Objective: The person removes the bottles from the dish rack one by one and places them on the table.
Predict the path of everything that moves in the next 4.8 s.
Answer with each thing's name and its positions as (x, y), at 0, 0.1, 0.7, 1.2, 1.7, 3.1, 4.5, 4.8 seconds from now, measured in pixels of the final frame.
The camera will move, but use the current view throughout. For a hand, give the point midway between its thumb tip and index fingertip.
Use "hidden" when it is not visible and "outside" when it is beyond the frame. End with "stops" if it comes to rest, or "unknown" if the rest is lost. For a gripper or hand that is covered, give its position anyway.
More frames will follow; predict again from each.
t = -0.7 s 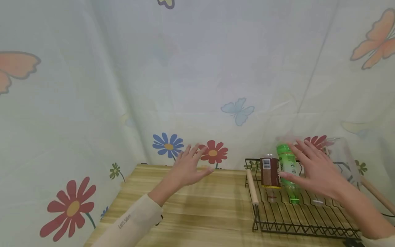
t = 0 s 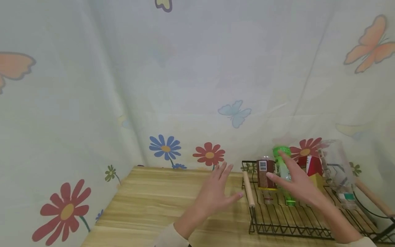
brown-label plastic bottle: (267, 176) (267, 176) (267, 176) (265, 175) (260, 175) (261, 173) (246, 169) (242, 175)
left hand: (233, 175) (237, 179) (244, 186) (245, 189) (245, 189) (245, 190) (228, 165) (233, 170)
right hand: (268, 160) (267, 160) (259, 166) (262, 170) (258, 174) (258, 176) (244, 172) (241, 176)

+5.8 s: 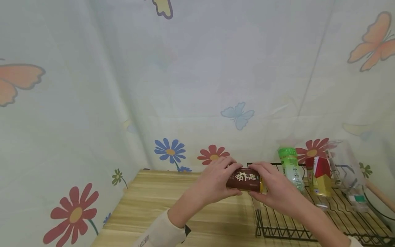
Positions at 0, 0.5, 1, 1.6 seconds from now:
brown-label plastic bottle: (246, 180) (245, 179) (242, 179) (215, 163)
left hand: (237, 178) (238, 179) (237, 177) (213, 165)
right hand: (243, 180) (240, 180) (238, 179) (261, 164)

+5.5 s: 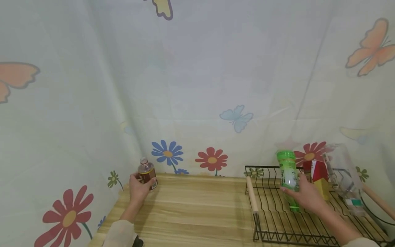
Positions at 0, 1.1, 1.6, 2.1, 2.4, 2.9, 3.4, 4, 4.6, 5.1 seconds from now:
green plastic bottle: (289, 178) (290, 168) (280, 164) (257, 178) (246, 184) (243, 193) (240, 195) stops
left hand: (145, 175) (144, 161) (186, 161) (214, 175) (225, 180) (232, 192) (232, 193) (231, 190) (234, 193) (233, 193)
right hand: (284, 177) (284, 172) (276, 170) (255, 180) (246, 185) (240, 192) stops

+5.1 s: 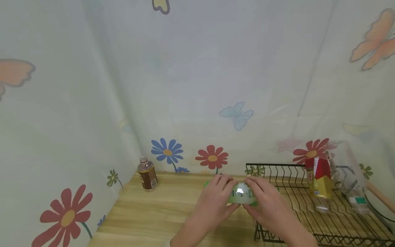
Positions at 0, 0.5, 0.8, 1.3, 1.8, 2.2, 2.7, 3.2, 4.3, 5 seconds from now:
green plastic bottle: (241, 193) (242, 194) (242, 194) (243, 194) (242, 195) (240, 191) (208, 174) (176, 159) (164, 169) (165, 171)
left hand: (234, 192) (235, 191) (234, 192) (234, 192) (234, 192) (226, 189) (198, 176) (172, 159) (161, 169) (161, 171)
right hand: (239, 192) (239, 192) (239, 192) (238, 192) (238, 193) (242, 188) (274, 181) (296, 173) (315, 175) (314, 177)

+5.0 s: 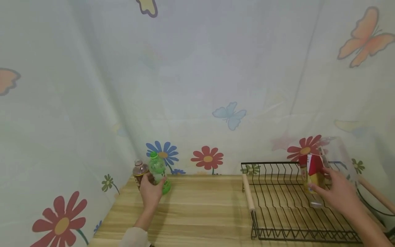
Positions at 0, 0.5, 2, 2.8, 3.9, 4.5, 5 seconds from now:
red and gold label bottle: (314, 176) (313, 177) (314, 177) (288, 158) (244, 161) (238, 174) (236, 178)
left hand: (157, 174) (157, 174) (152, 169) (181, 167) (224, 166) (230, 175) (230, 176)
right hand: (308, 174) (308, 176) (305, 177) (282, 159) (247, 166) (240, 177) (236, 179)

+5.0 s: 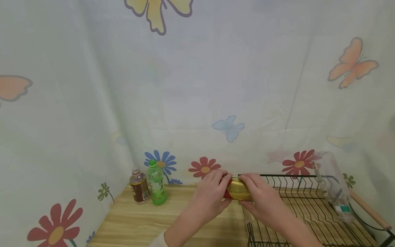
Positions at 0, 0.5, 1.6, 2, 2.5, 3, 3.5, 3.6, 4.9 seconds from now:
red and gold label bottle: (236, 189) (235, 191) (226, 188) (210, 180) (191, 171) (184, 174) (183, 180) (183, 181) (181, 186)
left hand: (228, 186) (229, 189) (221, 185) (206, 180) (190, 170) (180, 172) (179, 177) (179, 179) (176, 184)
right hand: (234, 189) (232, 191) (233, 187) (245, 181) (273, 172) (294, 167) (314, 162) (318, 163) (330, 177)

